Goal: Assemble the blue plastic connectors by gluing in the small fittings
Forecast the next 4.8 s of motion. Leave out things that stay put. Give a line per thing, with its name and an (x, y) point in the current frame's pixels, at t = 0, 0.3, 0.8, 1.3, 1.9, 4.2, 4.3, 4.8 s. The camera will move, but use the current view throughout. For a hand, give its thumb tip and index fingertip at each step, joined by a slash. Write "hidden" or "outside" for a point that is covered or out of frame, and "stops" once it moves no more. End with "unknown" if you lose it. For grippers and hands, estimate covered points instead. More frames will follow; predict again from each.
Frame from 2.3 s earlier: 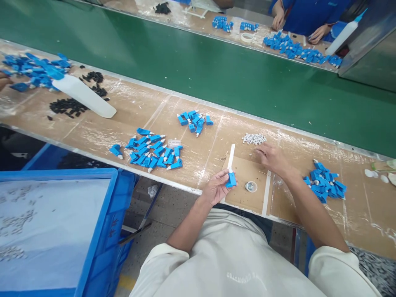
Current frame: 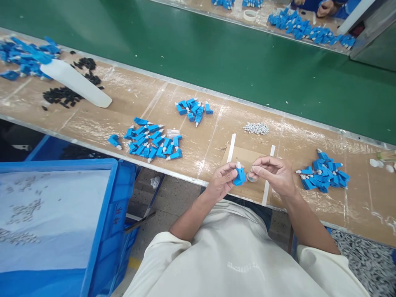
blue plastic connector: (240, 176) (243, 177) (243, 175) (249, 179) (255, 186) hidden hidden hidden
blue plastic connector: hidden hidden hidden hidden hidden (383, 113) (367, 106) (315, 166)
left hand: (238, 171)/(241, 168) (241, 174)/(242, 168) (243, 172)/(242, 167) (248, 176)/(250, 172) (257, 183)/(253, 180) (256, 147)/(256, 146) (270, 148)/(266, 150) (310, 159)/(299, 161)
right hand: (252, 169)/(252, 168) (249, 172)/(249, 173) (245, 172)/(246, 173) (257, 177)/(250, 168) (262, 184)/(255, 175) (366, 113)/(364, 114) (359, 111)/(354, 111) (320, 172)/(315, 160)

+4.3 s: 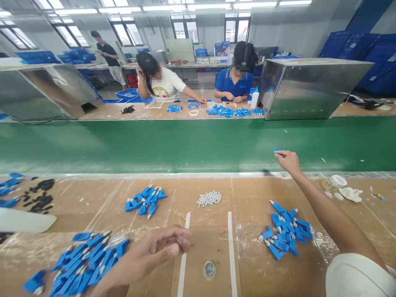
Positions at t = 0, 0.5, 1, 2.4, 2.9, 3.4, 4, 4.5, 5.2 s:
blue plastic connector: (277, 151) (219, 256) (207, 281) (170, 259) (192, 278) (192, 287) (192, 286) (189, 279) (176, 267)
thin wooden glue stick: hidden hidden hidden (207, 259) (207, 264) (200, 276) (197, 276) (207, 265) (217, 209)
left hand: (178, 248)/(190, 239) (200, 259)/(216, 246) (203, 287)/(211, 265) (171, 254)/(172, 252) (190, 271)/(195, 276) (189, 279)/(195, 284) (189, 277)/(196, 281) (190, 269)/(194, 274) (178, 256)/(178, 260)
right hand: (274, 156)/(273, 155) (221, 266)/(223, 244) (215, 276)/(213, 247) (200, 260)/(206, 264) (210, 257)/(216, 254) (205, 272)/(204, 270) (202, 272)/(201, 273) (213, 259)/(214, 254) (216, 212)/(215, 211)

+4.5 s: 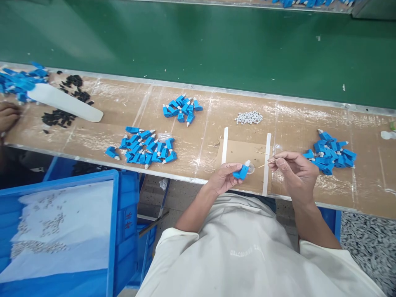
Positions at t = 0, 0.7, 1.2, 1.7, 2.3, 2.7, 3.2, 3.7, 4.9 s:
blue plastic connector: (242, 172) (226, 164) (229, 165) (228, 164) (237, 168) (239, 169) (238, 168) (241, 171) hidden
thin wooden glue stick: (265, 164) (264, 132) (260, 131) (255, 130) hidden hidden hidden hidden hidden
left hand: (245, 165)/(245, 171) (228, 158)/(228, 160) (230, 159)/(229, 162) (229, 157)/(228, 160) (234, 161)/(238, 164) (236, 164)/(239, 164) (238, 165)/(238, 163) (241, 168)/(241, 168) (214, 134)/(214, 130)
right hand: (275, 159)/(273, 159) (263, 134)/(260, 134) (254, 124)/(251, 126) (249, 131)/(252, 132) (249, 161)/(249, 158) (244, 166)/(246, 166) (241, 166)/(243, 166) (246, 170)/(243, 161) (273, 170)/(268, 167)

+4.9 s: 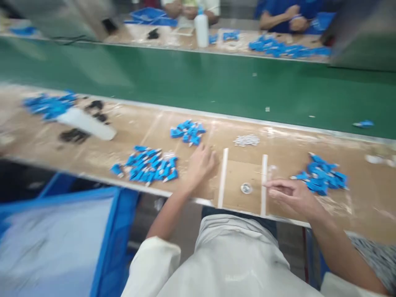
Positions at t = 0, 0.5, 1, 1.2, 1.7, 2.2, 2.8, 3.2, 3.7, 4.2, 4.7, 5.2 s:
blue plastic connector: (365, 124) (372, 124) (348, 128) (337, 130) (326, 253) (226, 207) (218, 200) (219, 202) (232, 194) (234, 189) (230, 189) (226, 187)
thin wooden glue stick: hidden hidden hidden hidden hidden (257, 183) (247, 183) (248, 185) (252, 182) (248, 185) stops
left hand: (211, 154)/(211, 151) (212, 176)/(213, 181) (223, 172)/(219, 179) (221, 170)/(217, 174) (283, 194)/(282, 200) (225, 182)/(226, 183) (223, 182)/(222, 182) (223, 185)/(222, 183) (234, 182)/(235, 186) (237, 183)/(236, 191) (236, 184)/(236, 190) (232, 182)/(234, 188)
right hand: (266, 189)/(261, 186) (340, 133)/(346, 131) unknown

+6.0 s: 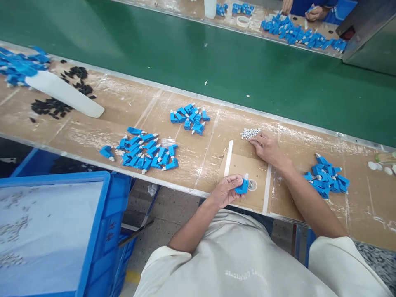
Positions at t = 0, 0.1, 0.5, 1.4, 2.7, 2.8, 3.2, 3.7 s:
blue plastic connector: (243, 186) (243, 187) (242, 187) (243, 186) (246, 190) (246, 189) (246, 190) (255, 196)
thin wooden glue stick: (251, 140) (249, 140) hidden hidden (264, 185) (263, 185) (258, 179) hidden
left hand: (243, 178)/(241, 184) (243, 179)/(242, 184) (243, 179)/(241, 185) (242, 178)/(241, 184) (252, 179)/(246, 186) (252, 179)/(246, 186) (253, 180)/(246, 186) (259, 186)/(254, 192)
right hand: (251, 141)/(246, 143) (250, 141)/(246, 144) (253, 140)/(247, 143) (249, 142)/(248, 147) (258, 187)/(252, 189) (258, 187)/(251, 190) (254, 190)/(251, 191) (266, 194)/(252, 183)

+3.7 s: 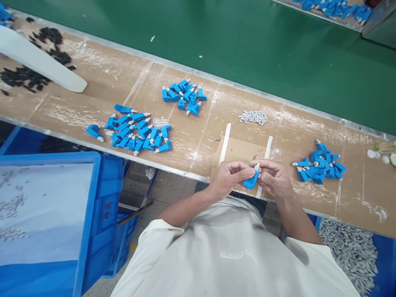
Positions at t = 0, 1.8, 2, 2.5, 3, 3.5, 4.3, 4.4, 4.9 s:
blue plastic connector: hidden hidden (323, 141) (293, 170) (283, 169) (269, 180) (230, 156) stops
blue plastic connector: hidden hidden outside outside outside outside (354, 120) (351, 120) (340, 157)
left hand: (256, 169)/(250, 175) (240, 154)/(241, 156) (243, 161)/(244, 163) (284, 163)/(282, 171) (284, 171)/(276, 164) (280, 179)/(269, 173) (232, 151)/(227, 150) (234, 151)/(228, 150) (230, 152)/(226, 149)

